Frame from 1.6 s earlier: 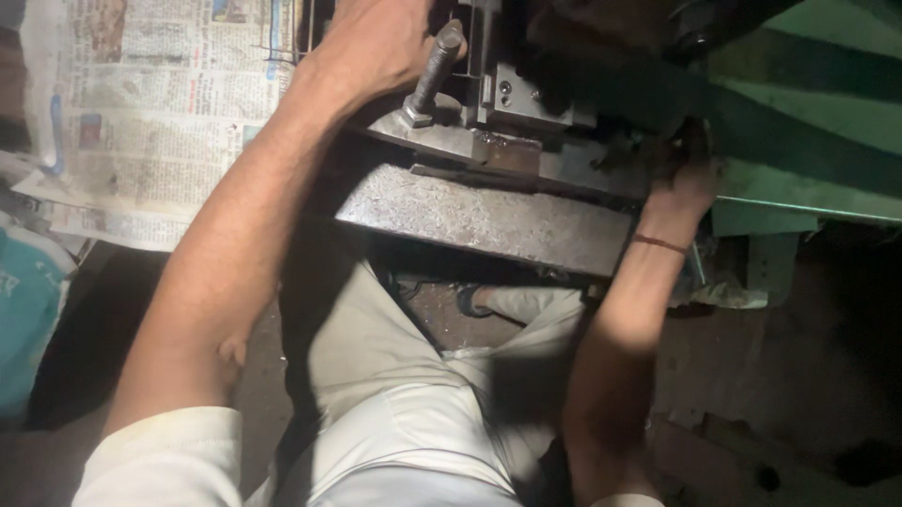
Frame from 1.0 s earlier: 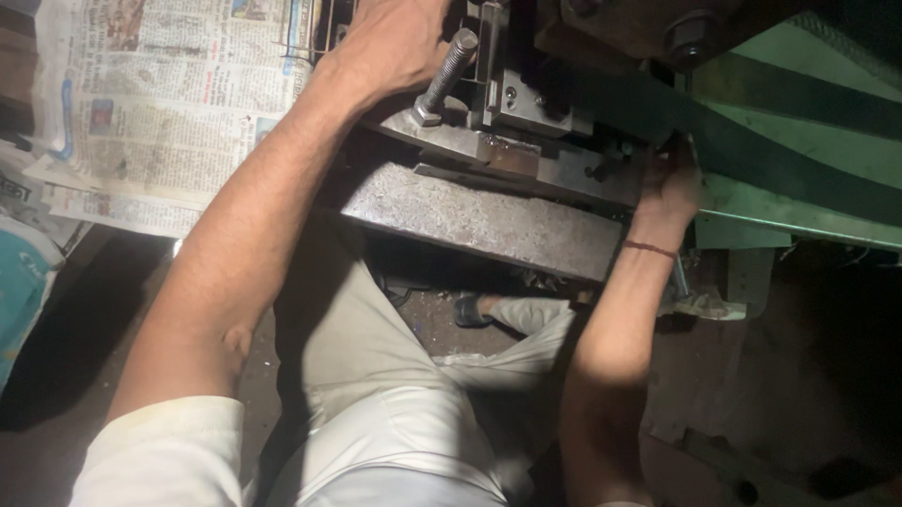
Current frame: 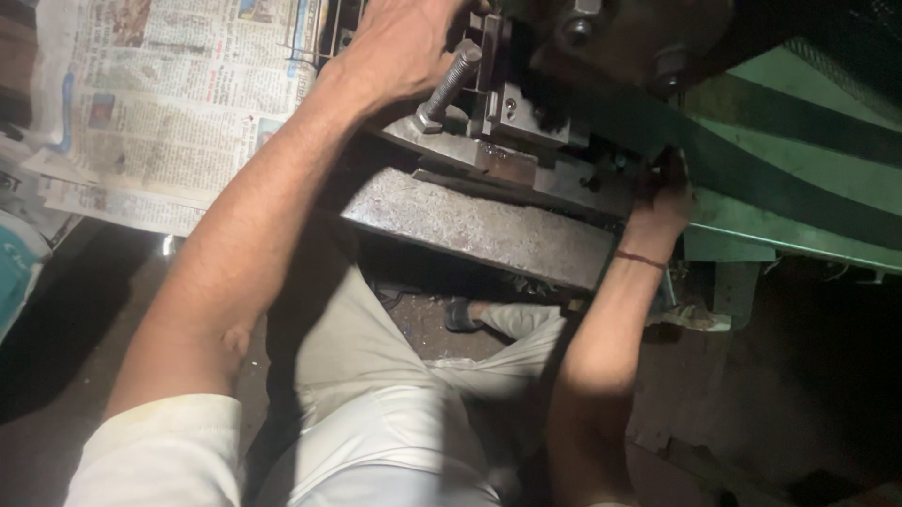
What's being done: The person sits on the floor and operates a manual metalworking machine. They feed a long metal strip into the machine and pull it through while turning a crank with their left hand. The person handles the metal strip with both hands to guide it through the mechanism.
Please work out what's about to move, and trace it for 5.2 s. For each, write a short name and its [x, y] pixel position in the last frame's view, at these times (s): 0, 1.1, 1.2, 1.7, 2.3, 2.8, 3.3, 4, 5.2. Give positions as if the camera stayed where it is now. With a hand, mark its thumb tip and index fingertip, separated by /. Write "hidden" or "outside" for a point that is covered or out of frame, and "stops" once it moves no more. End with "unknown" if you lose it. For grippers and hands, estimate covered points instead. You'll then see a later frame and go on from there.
long dark metal strip: [668, 132] [673, 152] [669, 147] [655, 146] [651, 139] [647, 140] [666, 148] [654, 143] [642, 137]
left hand: [468, 48]/outside [464, 65]/[465, 13] [470, 65]/[473, 13] [469, 64]/[472, 15] [472, 59]/[473, 9] [470, 61]/[471, 17] [467, 56]/[461, 14] [469, 60]/[470, 14] [460, 45]/[466, 4]
right hand: [681, 164]/[672, 146] [649, 172]/[667, 157] [641, 175]/[655, 159] [655, 165]/[651, 155] [658, 161]/[650, 148] [654, 162]/[652, 153] [680, 172]/[671, 158] [666, 162]/[661, 151] [655, 157]/[650, 152]

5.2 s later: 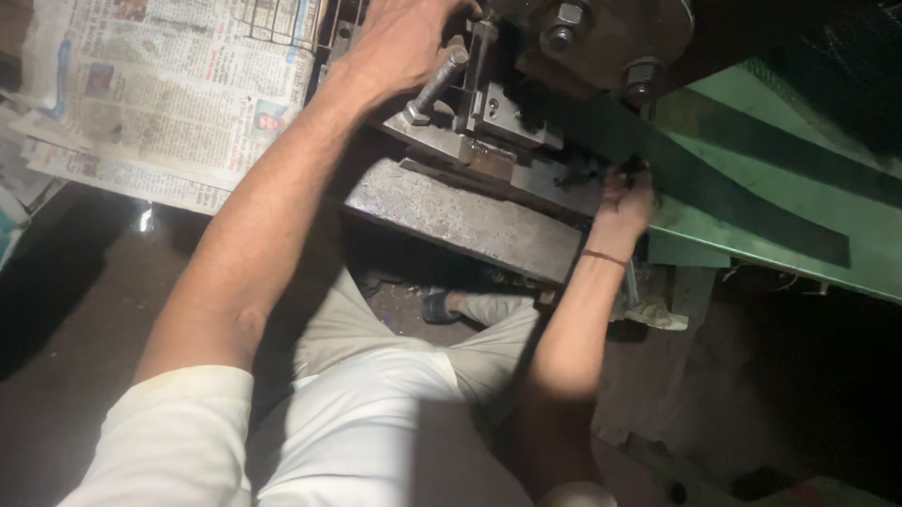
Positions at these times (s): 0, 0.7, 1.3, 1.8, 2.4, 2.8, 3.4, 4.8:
long dark metal strip: [631, 141] [643, 144] [645, 142] [628, 143] [664, 149] [651, 148] [645, 148] [662, 148]
left hand: [463, 41]/[470, 2] [468, 35]/[470, 0] [458, 52]/[459, 9] [461, 43]/[472, 3] [477, 55]/[461, 22] [468, 52]/[457, 23] [473, 48]/[477, 7] unknown
right hand: [642, 164]/[637, 159] [652, 170]/[635, 161] [672, 161]/[666, 146] [639, 160]/[632, 151] [667, 173]/[662, 162] [658, 166]/[654, 164] [656, 176]/[651, 160] [668, 171]/[664, 161]

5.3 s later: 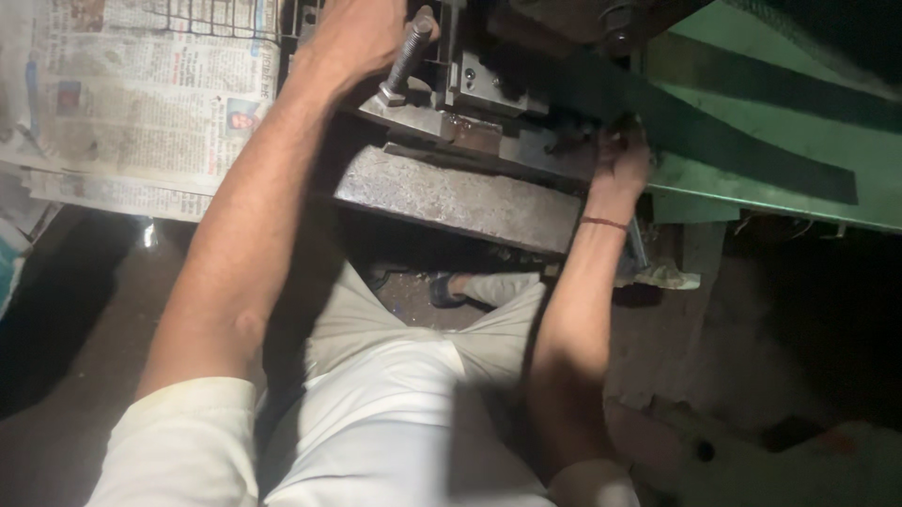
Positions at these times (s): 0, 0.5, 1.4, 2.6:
right hand: [635, 120]/[635, 111] [634, 125]/[631, 116] [616, 123]/[642, 106] [631, 115]/[634, 97]

